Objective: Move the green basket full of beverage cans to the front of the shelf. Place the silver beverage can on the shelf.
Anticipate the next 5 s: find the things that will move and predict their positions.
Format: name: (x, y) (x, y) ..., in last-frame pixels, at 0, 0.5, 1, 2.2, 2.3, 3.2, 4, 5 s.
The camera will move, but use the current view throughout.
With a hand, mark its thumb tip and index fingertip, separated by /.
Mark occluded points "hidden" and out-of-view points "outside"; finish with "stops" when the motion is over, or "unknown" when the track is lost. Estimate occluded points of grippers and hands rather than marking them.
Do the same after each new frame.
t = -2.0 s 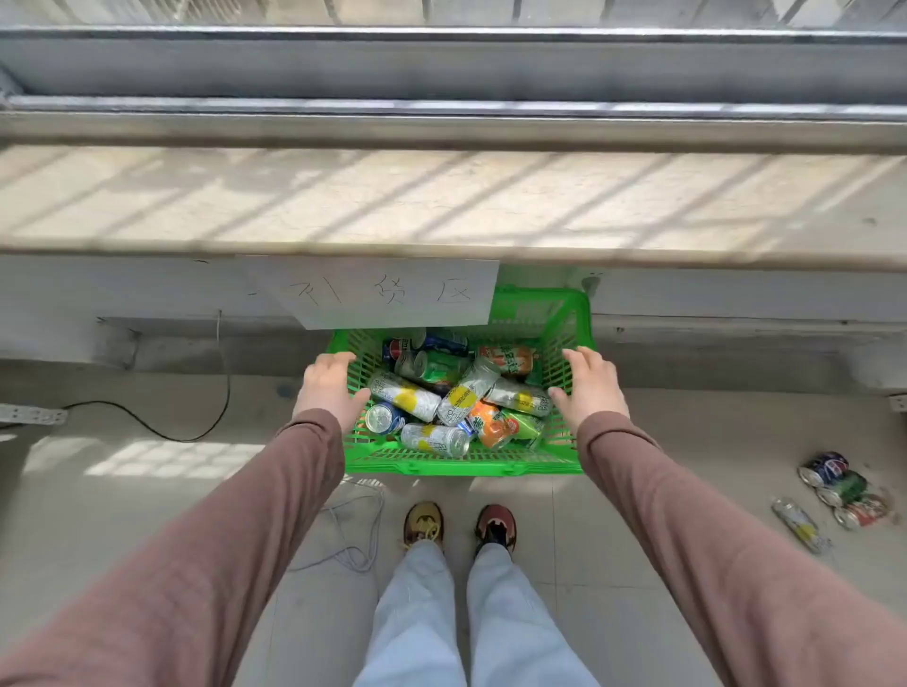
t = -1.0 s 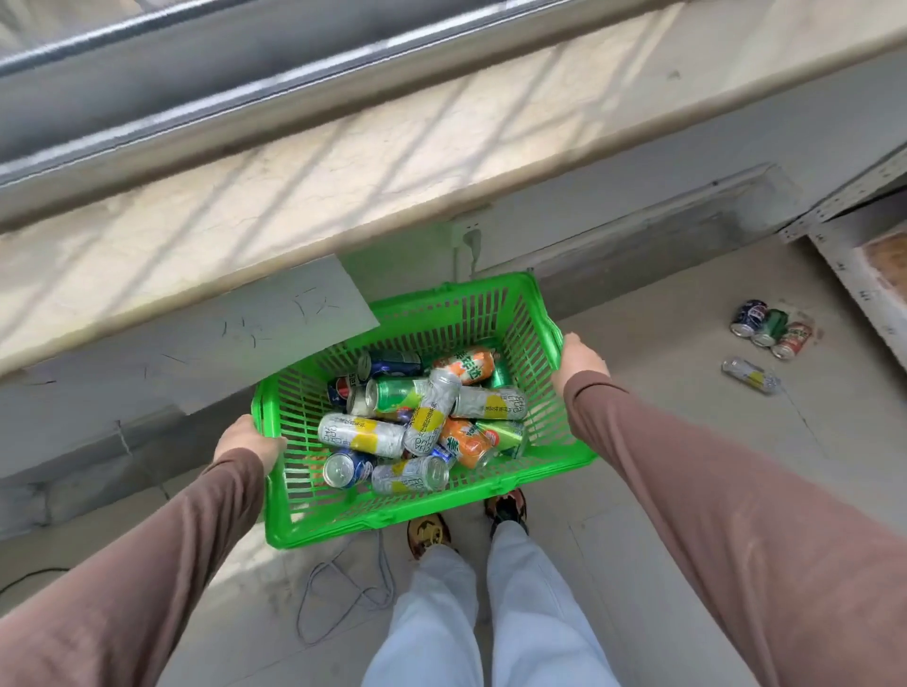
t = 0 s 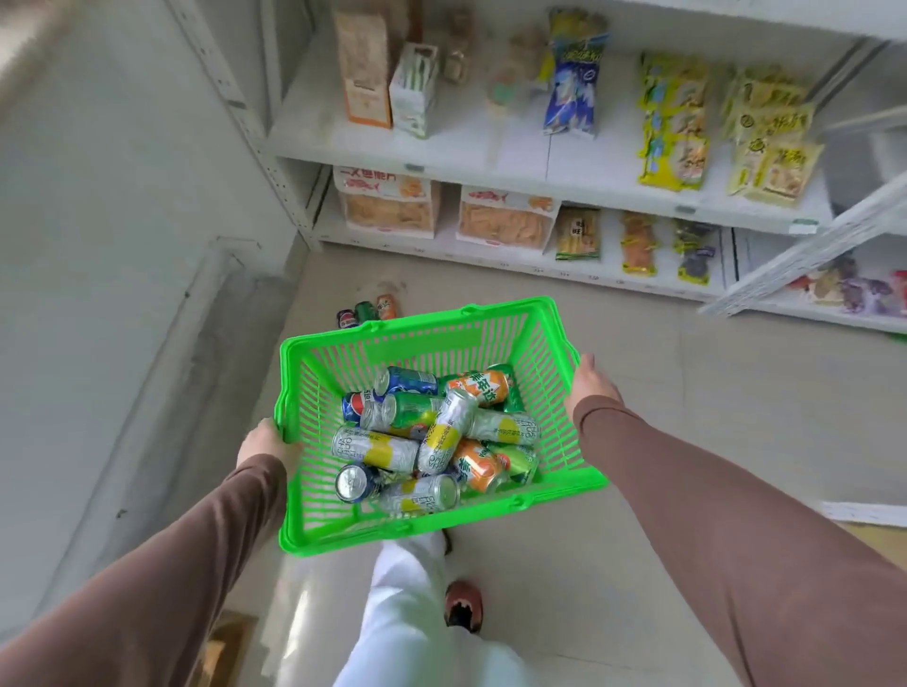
green plastic basket: (437, 425) (497, 322) (498, 300) (504, 306) stops
silver and yellow can: (446, 432) (507, 304) (506, 285) (492, 308) (491, 311) (518, 85) outside outside
green 7up can: (411, 412) (482, 289) (488, 274) (485, 287) stops
silver and yellow can: (376, 449) (452, 307) (463, 288) stops
silver and yellow can: (502, 428) (546, 315) (535, 296) (530, 304) stops
orange Mirinda can: (479, 466) (522, 337) (516, 312) (507, 301) stops
orange Mirinda can: (479, 388) (536, 293) (528, 280) (523, 291) stops
left hand: (301, 445)/(282, 441) (403, 289)/(390, 285) (425, 272)/(416, 266) (483, 295)/(488, 290) (483, 300)/(487, 296) (479, 132)/(484, 121) outside outside
right hand: (581, 393)/(588, 368) (612, 315)/(625, 300) (583, 299)/(598, 286) (504, 310)/(495, 298) (503, 310)/(493, 298) (498, 127)/(521, 107) outside outside

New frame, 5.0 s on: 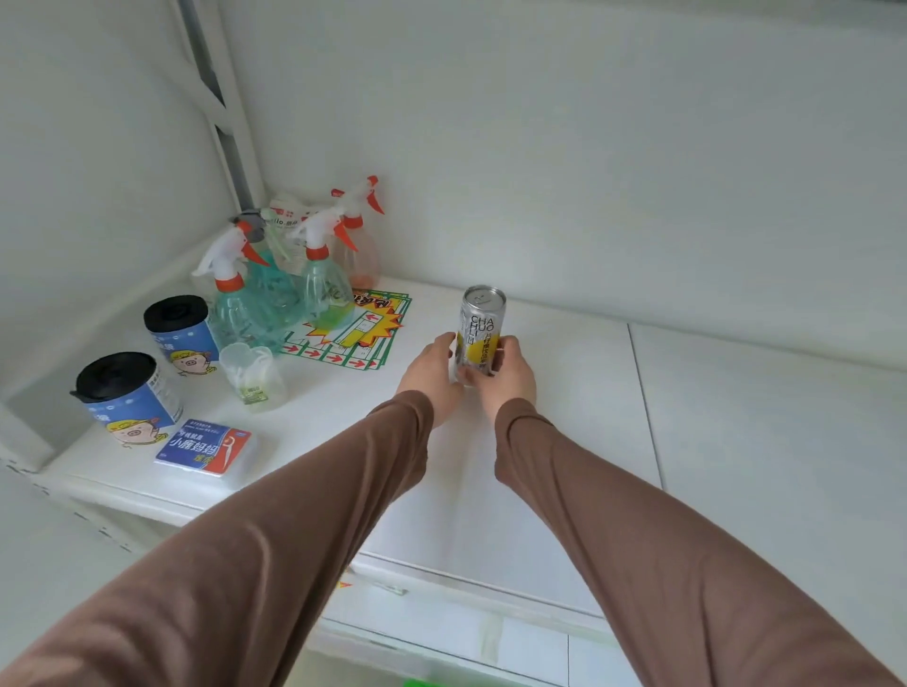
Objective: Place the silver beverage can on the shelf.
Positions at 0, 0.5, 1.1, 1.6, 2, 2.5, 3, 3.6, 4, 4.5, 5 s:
silver and yellow can: (479, 334) (480, 300) stops
green 7up can: outside outside outside outside outside outside outside outside outside (547, 491) (553, 377)
left hand: (456, 380)/(452, 332) (451, 350)/(448, 304) (462, 410)/(451, 358) outside outside outside outside outside outside (485, 542)/(485, 477) (528, 426)/(519, 377)
right hand: (456, 368)/(483, 353) (459, 328)/(487, 319) (475, 408)/(506, 368) outside outside outside outside outside outside (522, 515)/(553, 462) (537, 403)/(566, 359)

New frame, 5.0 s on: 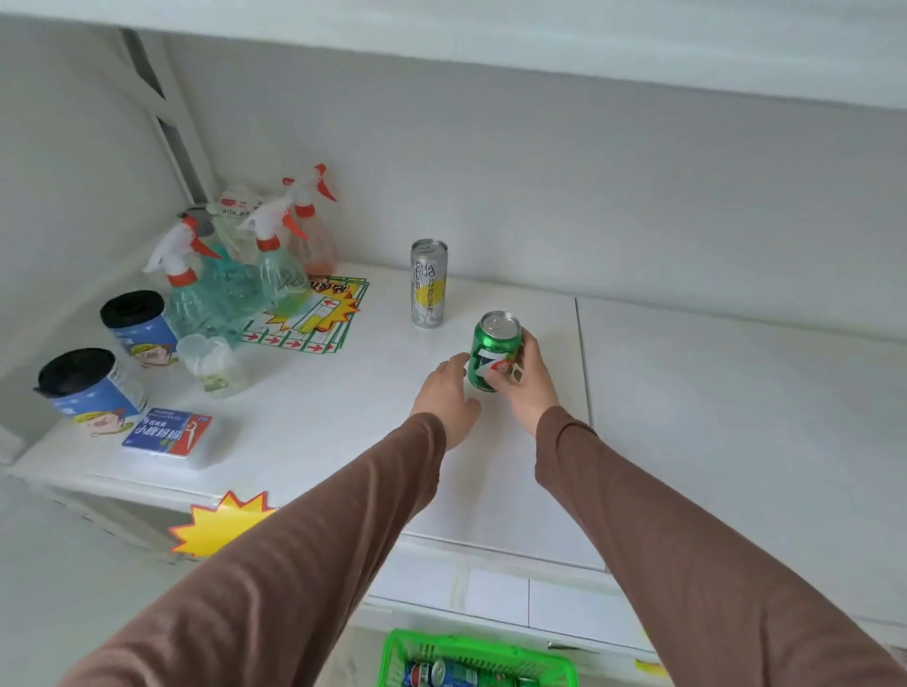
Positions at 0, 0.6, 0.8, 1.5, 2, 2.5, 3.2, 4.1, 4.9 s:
green 7up can: (495, 351) (494, 311) (496, 304) (498, 295) stops
silver and yellow can: outside outside outside outside outside outside outside outside (424, 411)
left hand: (471, 397)/(464, 353) (470, 355)/(465, 312) (475, 342)/(468, 302) (461, 397)/(455, 354) outside/(421, 676) outside outside outside (376, 479)/(378, 424)
right hand: (481, 376)/(509, 334) (478, 333)/(504, 314) (480, 325)/(506, 307) (488, 390)/(515, 350) outside/(481, 654) outside outside outside (400, 436)/(436, 400)

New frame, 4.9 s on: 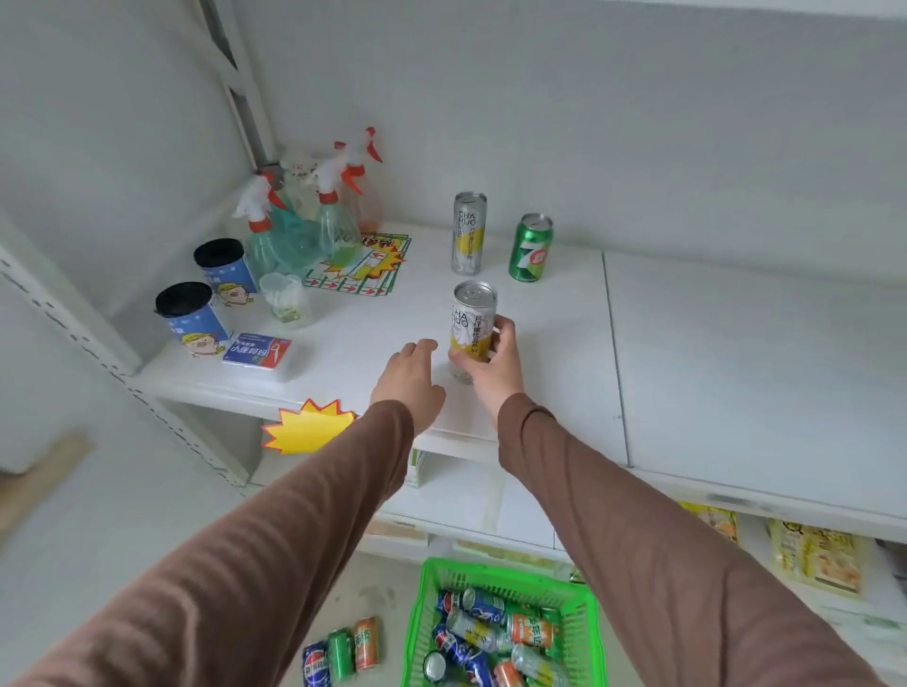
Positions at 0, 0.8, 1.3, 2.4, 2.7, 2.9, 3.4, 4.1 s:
silver and yellow can: (472, 330) (460, 252) (460, 240) stops
silver and yellow can: (539, 666) (539, 666) (539, 666) (539, 666) (539, 666) (539, 666) (526, 659) (533, 639)
left hand: (432, 386)/(432, 343) (431, 311)/(429, 277) (428, 353)/(426, 317) outside outside/(504, 686) outside/(506, 677) outside/(499, 656) (507, 663)/(489, 607)
right hand: (450, 353)/(480, 325) (442, 285)/(467, 268) (468, 324)/(493, 295) outside/(573, 676) outside/(559, 674) outside/(555, 662) (535, 680)/(543, 652) (541, 676)/(545, 613)

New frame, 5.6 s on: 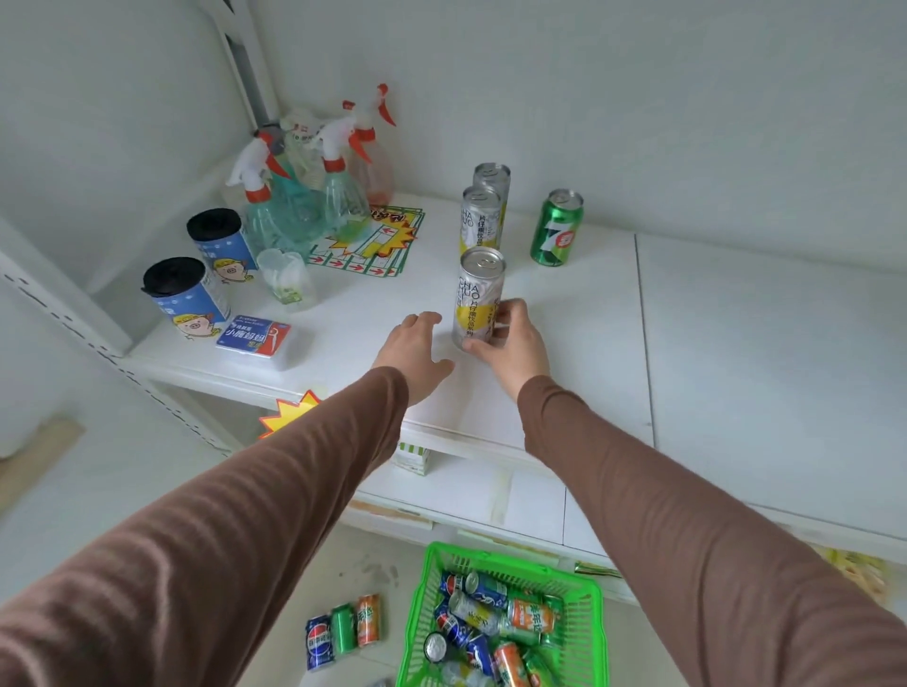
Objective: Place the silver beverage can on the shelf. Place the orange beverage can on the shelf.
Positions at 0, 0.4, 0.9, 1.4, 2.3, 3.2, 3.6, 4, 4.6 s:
silver and yellow can: (478, 299) (468, 264) stops
orange Mirinda can: (512, 666) (512, 666) (512, 666) (512, 666) (510, 664) (522, 634) (572, 563) (616, 423) (619, 317)
left hand: (449, 359)/(435, 313) (450, 335)/(436, 291) (442, 357)/(432, 313) (450, 617)/(459, 564) outside/(480, 654) (489, 679)/(479, 630) (514, 605)/(505, 533) (555, 472)/(542, 410) (583, 358)/(566, 315)
right hand: (460, 347)/(492, 318) (452, 304)/(480, 287) (484, 332)/(510, 303) (531, 572)/(531, 554) outside/(532, 671) (518, 663)/(536, 651) (581, 601)/(615, 553) (618, 423)/(646, 392) (600, 320)/(639, 287)

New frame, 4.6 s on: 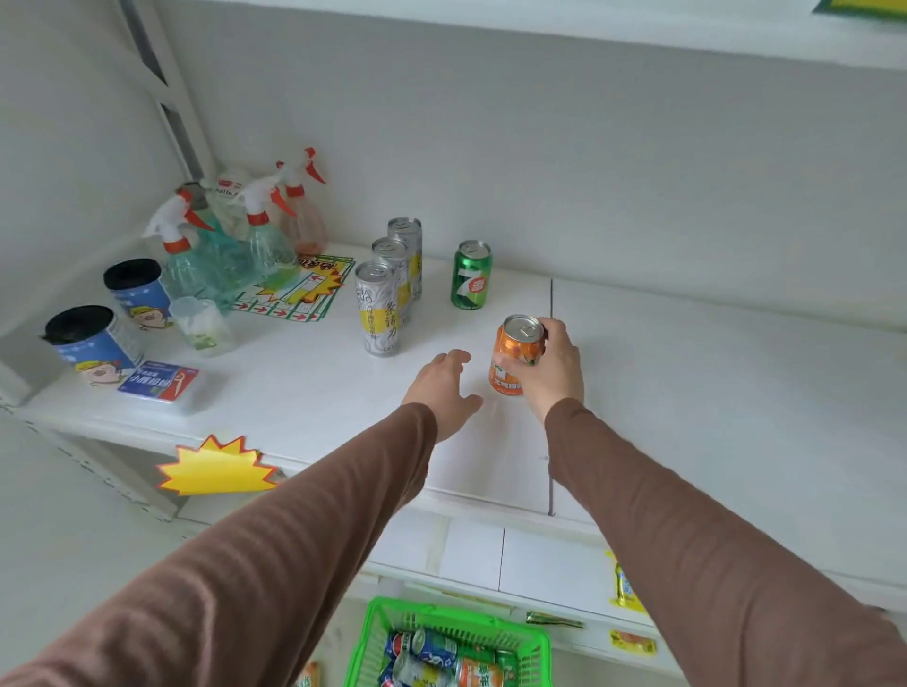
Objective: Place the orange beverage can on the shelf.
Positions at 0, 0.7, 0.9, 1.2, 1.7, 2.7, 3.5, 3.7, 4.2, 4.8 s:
orange Mirinda can: (517, 356) (522, 294) (522, 285) stops
orange Mirinda can: (480, 674) (480, 674) (480, 674) (480, 674) (480, 674) (480, 674) (478, 672) (479, 674) outside (523, 603)
left hand: (480, 395)/(466, 355) (497, 336)/(486, 303) (499, 332)/(487, 299) (500, 334)/(488, 301) (483, 380)/(475, 340) outside outside/(439, 680) outside/(435, 681) outside (465, 656)/(458, 570)
right hand: (497, 359)/(533, 327) (504, 311)/(532, 304) (504, 302)/(531, 295) (506, 299)/(534, 291) (509, 352)/(524, 330) outside (480, 668)/(475, 676) (476, 667)/(479, 679) outside (493, 627)/(560, 573)

